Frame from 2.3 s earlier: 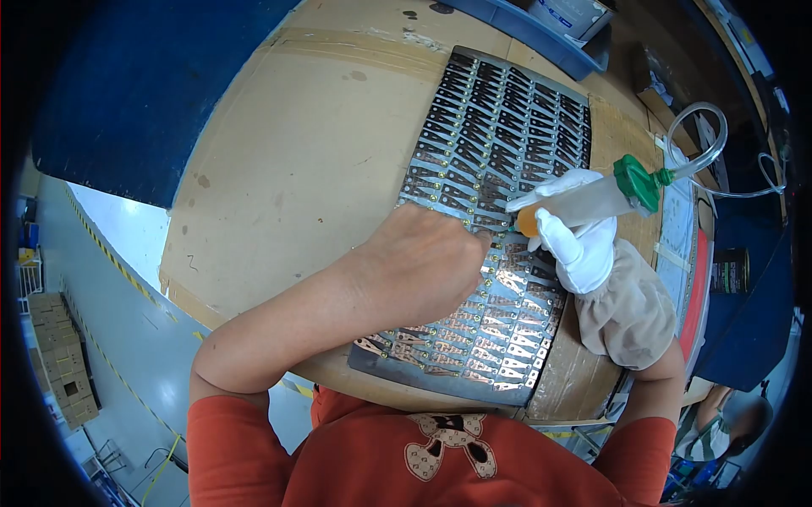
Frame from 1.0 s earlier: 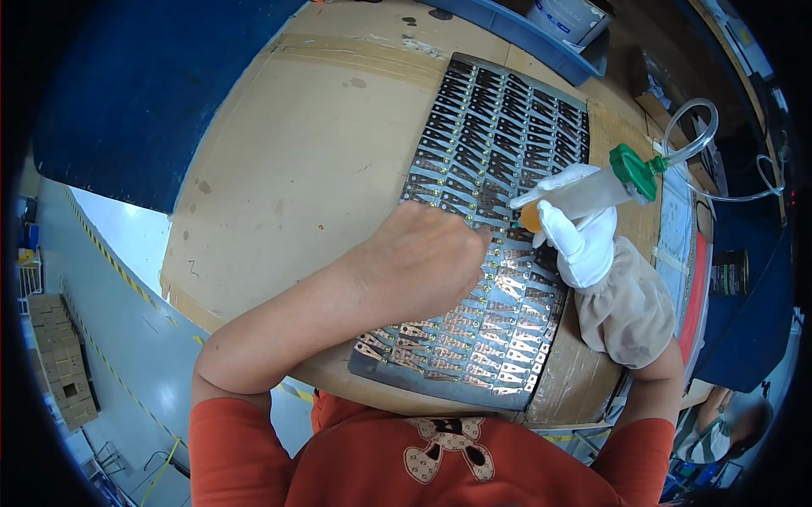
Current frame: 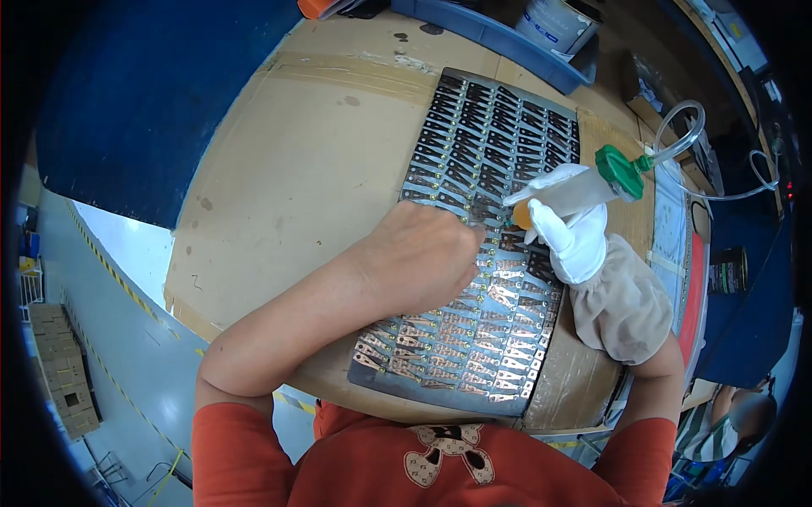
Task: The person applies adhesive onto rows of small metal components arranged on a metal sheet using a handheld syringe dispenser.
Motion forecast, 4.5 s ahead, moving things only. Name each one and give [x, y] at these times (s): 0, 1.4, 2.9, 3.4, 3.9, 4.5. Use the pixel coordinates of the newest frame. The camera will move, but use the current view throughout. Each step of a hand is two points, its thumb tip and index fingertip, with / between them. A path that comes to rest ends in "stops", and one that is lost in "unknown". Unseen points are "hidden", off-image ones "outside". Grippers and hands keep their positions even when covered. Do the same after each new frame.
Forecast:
syringe dispenser with green cap: [575, 194] [575, 180] [576, 169] [573, 170] [576, 166] [577, 157]
left hand: [463, 265]/[473, 233] [467, 254]/[473, 221] [472, 240]/[476, 210] [473, 236]/[476, 209] [474, 237]/[475, 210] [476, 224]/[482, 194]
right hand: [529, 208]/[536, 186] [529, 193]/[536, 177] [531, 181]/[537, 166] [530, 182]/[537, 162] [531, 179]/[539, 163] [534, 170]/[540, 154]

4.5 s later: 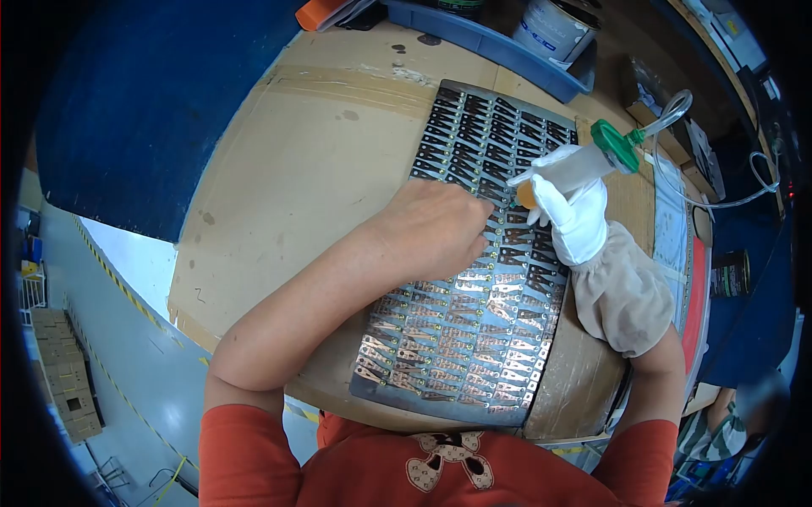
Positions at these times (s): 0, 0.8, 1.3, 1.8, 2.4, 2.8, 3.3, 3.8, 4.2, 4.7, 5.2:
syringe dispenser with green cap: [575, 170] [575, 169] [580, 157] [575, 159] [575, 158] [582, 150] [577, 146] [577, 146] [578, 145] [578, 137] [577, 137]
left hand: [474, 239]/[480, 208] [475, 239]/[478, 210] [475, 236]/[480, 206] [478, 229]/[482, 200] [478, 227]/[480, 202] [480, 227]/[482, 198] [481, 219]/[480, 192] [482, 220]/[481, 193] [480, 220]/[482, 191] [484, 205]/[485, 178] [482, 204]/[480, 185]
right hand: [532, 184]/[538, 167] [532, 180]/[538, 162] [535, 172]/[541, 157] [531, 171]/[540, 158] [536, 169]/[542, 152] [537, 165]/[545, 150] [537, 155]/[543, 141] [534, 158]/[541, 144] [535, 157]/[542, 144] [538, 147]/[544, 134] [534, 148]/[543, 136]

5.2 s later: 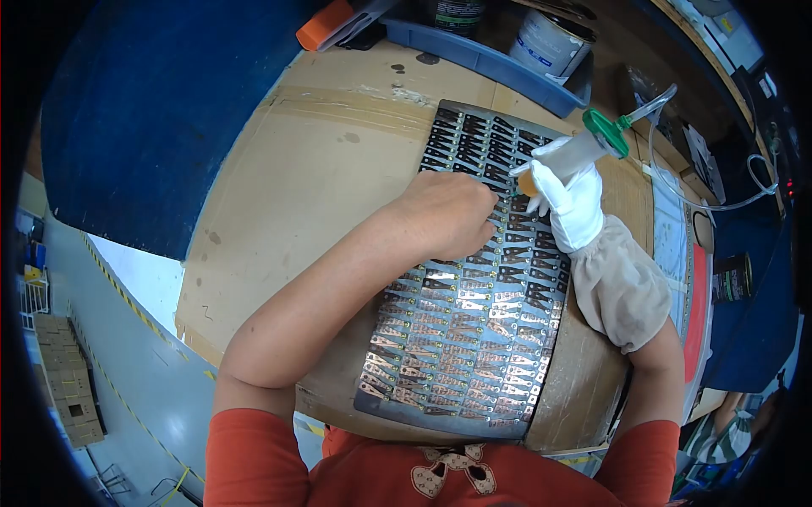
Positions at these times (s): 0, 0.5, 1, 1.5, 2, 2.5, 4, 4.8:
syringe dispenser with green cap: [572, 156] [574, 155] [574, 147] [571, 147] [571, 145] [573, 136] [573, 128] [571, 128]
left hand: [481, 225]/[479, 205] [481, 226]/[480, 204] [488, 220]/[487, 195] [487, 220]/[488, 195] [487, 221]/[488, 196] [490, 213]/[490, 187] [490, 204]/[490, 180] [491, 199]/[490, 176]
right hand: [530, 169]/[539, 155] [533, 167]/[539, 155] [532, 157]/[541, 145] [531, 159]/[540, 144] [532, 157]/[541, 145] [535, 147]/[542, 134] [538, 138]/[544, 126] [534, 139]/[541, 128]

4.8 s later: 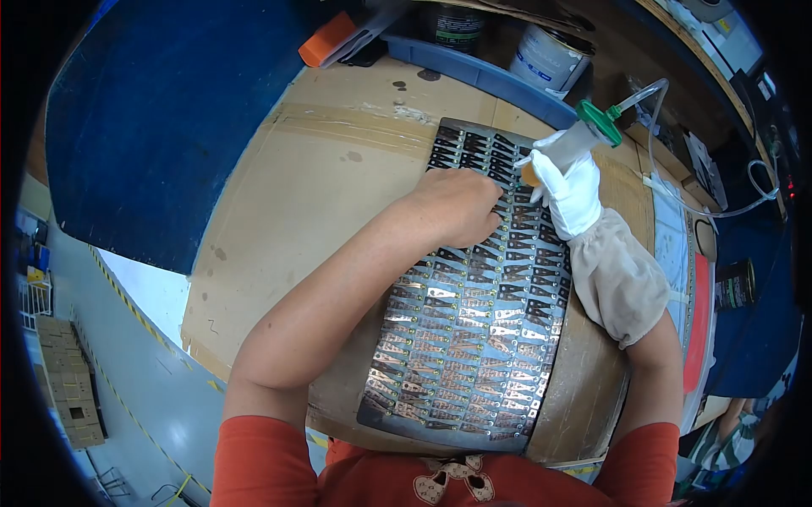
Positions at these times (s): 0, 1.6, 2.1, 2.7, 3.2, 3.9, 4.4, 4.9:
right hand: [533, 158]/[541, 146] [533, 157]/[541, 146] [534, 159]/[541, 147] [532, 157]/[540, 146] [539, 147]/[545, 136] [535, 147]/[542, 136] [534, 148]/[542, 137] [539, 140]/[546, 129]

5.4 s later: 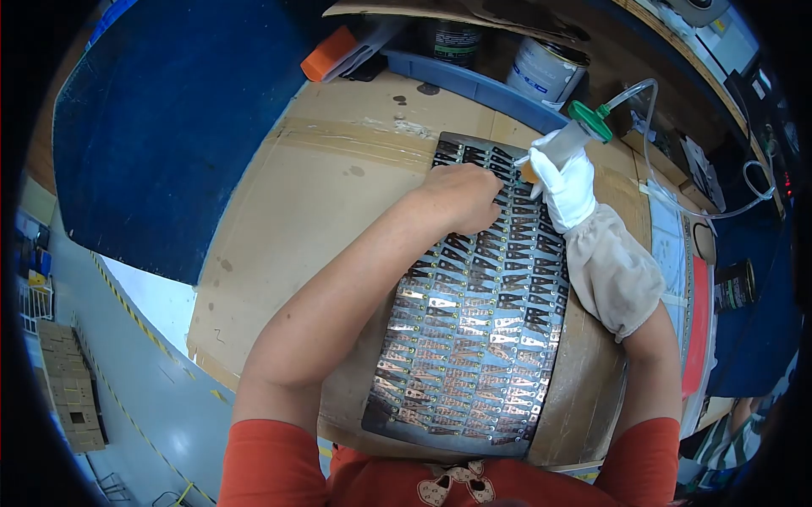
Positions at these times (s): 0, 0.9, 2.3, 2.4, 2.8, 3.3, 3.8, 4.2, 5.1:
syringe dispenser with green cap: [562, 144] [562, 145] [563, 135] [562, 136] [565, 127] stops
right hand: [532, 153]/[540, 141] [531, 153]/[539, 143] [531, 145]/[537, 134] [530, 145]/[537, 134] [533, 136]/[539, 127] [532, 136]/[536, 128] [530, 138]/[537, 130] [532, 135]/[537, 128] [530, 130]/[537, 124]

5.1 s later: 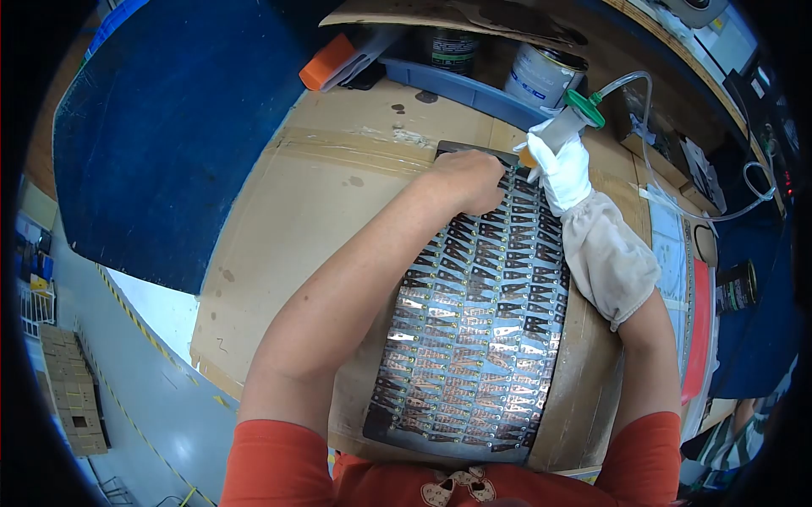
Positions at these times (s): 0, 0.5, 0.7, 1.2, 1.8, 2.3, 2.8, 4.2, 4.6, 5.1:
syringe dispenser with green cap: [560, 131] [560, 131] [560, 127] [560, 125] [561, 125] [563, 122] [592, 133] [585, 133] [589, 131] [587, 139]
right hand: [528, 138]/[535, 131] [530, 138]/[535, 130] [530, 135]/[536, 128] [530, 132]/[536, 125] [530, 131]/[537, 124] [532, 124]/[540, 116] [563, 132]/[568, 127] [556, 138]/[564, 130] [562, 134]/[568, 129] [559, 145]/[564, 138]

